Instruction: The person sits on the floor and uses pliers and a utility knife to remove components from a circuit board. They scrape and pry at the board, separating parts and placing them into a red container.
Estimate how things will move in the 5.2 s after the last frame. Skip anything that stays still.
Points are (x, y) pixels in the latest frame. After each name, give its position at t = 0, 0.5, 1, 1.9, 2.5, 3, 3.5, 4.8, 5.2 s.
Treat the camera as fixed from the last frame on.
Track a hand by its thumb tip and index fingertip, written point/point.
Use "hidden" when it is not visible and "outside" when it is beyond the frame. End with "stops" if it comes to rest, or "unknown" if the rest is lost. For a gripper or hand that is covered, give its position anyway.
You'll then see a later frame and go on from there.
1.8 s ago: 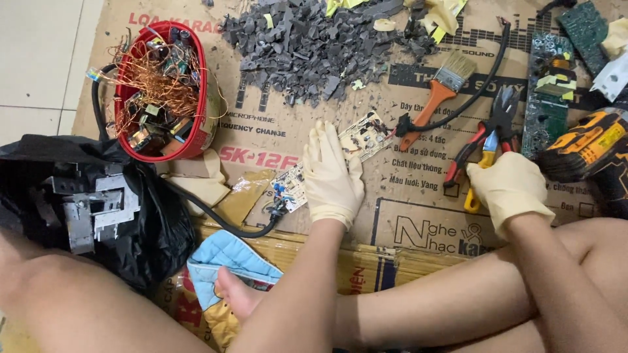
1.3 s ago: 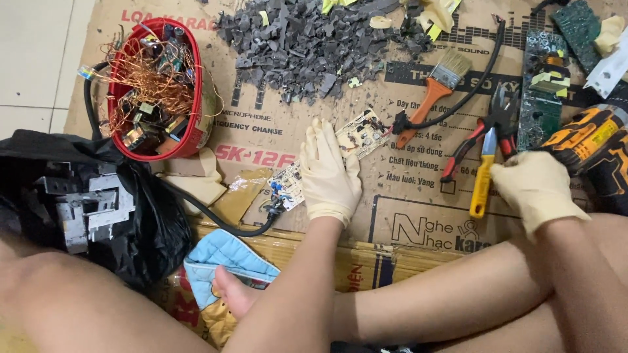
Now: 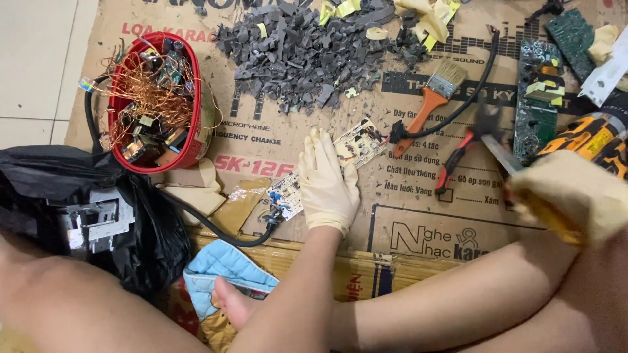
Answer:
yellow-handled knife: (530, 186) (413, 183) (402, 189) (411, 182) (387, 190) (400, 183) (451, 129) (448, 125) (448, 125)
right hand: (521, 191)/(516, 204) (403, 190)/(406, 186) (399, 193)/(403, 183) (405, 188)/(410, 175) (382, 176)/(378, 198) (393, 168)/(396, 179) (438, 136)/(457, 129) (367, 139)/(369, 126) (367, 138)/(370, 130)

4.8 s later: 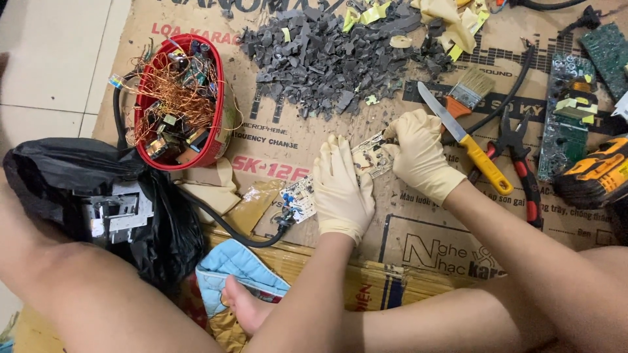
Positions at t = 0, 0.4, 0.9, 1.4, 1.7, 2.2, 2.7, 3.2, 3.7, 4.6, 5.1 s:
cream circuit board with black cables: (339, 176) (340, 178) (343, 172) (325, 185) (357, 171) (347, 180) (356, 188) (353, 188) (346, 197) (360, 189) (359, 196)
red and black pliers: (509, 147) (509, 147) (509, 147) (509, 147) (509, 147) (528, 148) (553, 148) (535, 187) (441, 204) (434, 210) (437, 212)
left hand: (368, 177)/(342, 138) (368, 177)/(342, 138) (368, 172)/(343, 134) (361, 175)/(332, 142) (357, 178)/(323, 147) (343, 201)/(310, 173) (333, 179)/(329, 182) (319, 164)/(307, 146) (341, 158)/(303, 137) (373, 201)/(344, 166) (349, 189)/(349, 169)
right hand: (384, 148)/(387, 135) (385, 147)/(388, 138) (419, 150)/(423, 121) (522, 200)/(523, 202) (500, 183)/(593, 189) (488, 174)/(545, 173) (526, 177)/(576, 155) (537, 218)/(541, 211) (479, 224)/(488, 217) (456, 245)/(469, 200) (446, 239)/(471, 223)

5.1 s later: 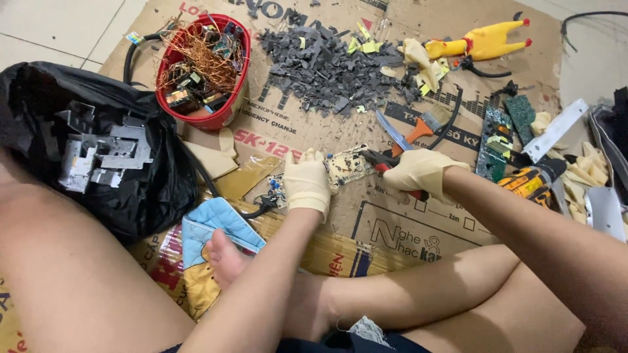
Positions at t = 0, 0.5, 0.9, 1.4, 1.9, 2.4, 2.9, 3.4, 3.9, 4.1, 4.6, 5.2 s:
red and black pliers: (391, 167) (410, 151) (420, 152) (429, 154) (423, 159) (420, 161) (419, 159) (418, 164) (400, 160) (440, 156) (450, 173) (434, 168)
left hand: (317, 166)/(320, 151) (321, 174)/(317, 151) (332, 186)/(316, 151) (335, 186)/(317, 151) (333, 188)/(315, 150) stops
right hand: (393, 190)/(408, 189) (415, 160)/(416, 147) (412, 173)/(414, 158) (414, 165)/(414, 151) (409, 182)/(410, 171) (407, 192)/(407, 176) (419, 185)/(406, 164) (411, 197)/(400, 175) (367, 203)/(363, 189) (412, 196)/(407, 170) (406, 200)/(413, 209) (402, 193)/(414, 166)

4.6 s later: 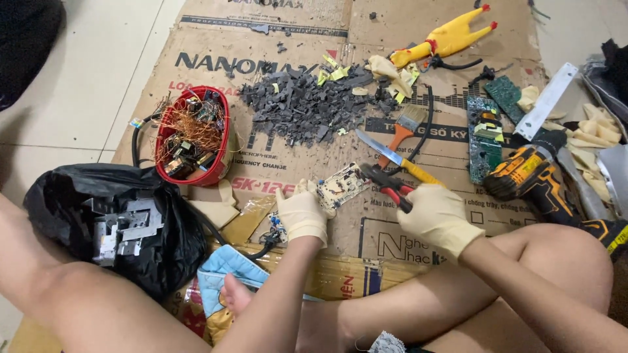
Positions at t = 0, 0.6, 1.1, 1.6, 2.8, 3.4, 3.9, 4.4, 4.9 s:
cream circuit board with black cables: (321, 201) (318, 201) (316, 199) (315, 200) (312, 196) (314, 198) (308, 198) (315, 189) (314, 192)
red and black pliers: (394, 188) (382, 182) (380, 183) (382, 189) (345, 210) (409, 195) (406, 194) stops
left hand: (334, 214)/(309, 179) (332, 212)/(309, 179) (328, 211)/(309, 180) (328, 213)/(310, 181) (322, 208)/(304, 180) (328, 208)/(307, 180) (349, 193)/(340, 157) (357, 182)/(345, 157) (351, 185)/(349, 162)
right hand: (399, 209)/(410, 216) (394, 203)/(401, 174) (391, 206)/(399, 199) (386, 213)/(396, 198) (345, 250)/(344, 239) (398, 221)/(409, 219) (398, 216)/(413, 210) (398, 214)/(414, 208) (396, 213)/(415, 205)

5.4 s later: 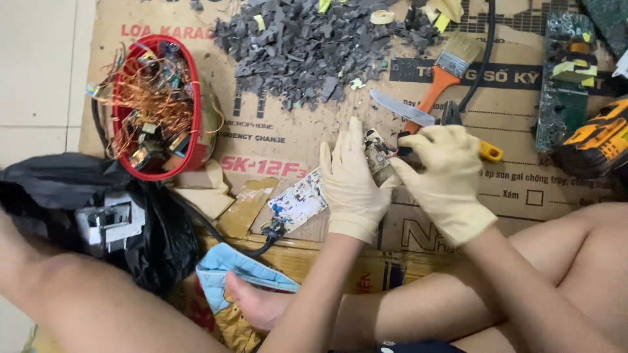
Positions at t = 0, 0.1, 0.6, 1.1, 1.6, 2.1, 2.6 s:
cream circuit board with black cables: (332, 180) (335, 179) (334, 182) (332, 185) (334, 200) (345, 192) (345, 232)
red and black pliers: (452, 120) (452, 120) (452, 120) (452, 120) (464, 178) (505, 204) (558, 255)
left hand: (396, 179)/(353, 119) (395, 181)/(347, 123) (393, 185)/(351, 135) (392, 187)/(351, 136) (399, 204)/(353, 145) (327, 238)/(292, 202) (303, 231)/(300, 234)
right hand: (395, 158)/(406, 141) (382, 156)/(391, 140) (392, 153)/(386, 143) (389, 145)/(392, 142) (454, 199)/(486, 181) (456, 219)/(503, 198) (400, 232)/(407, 222)

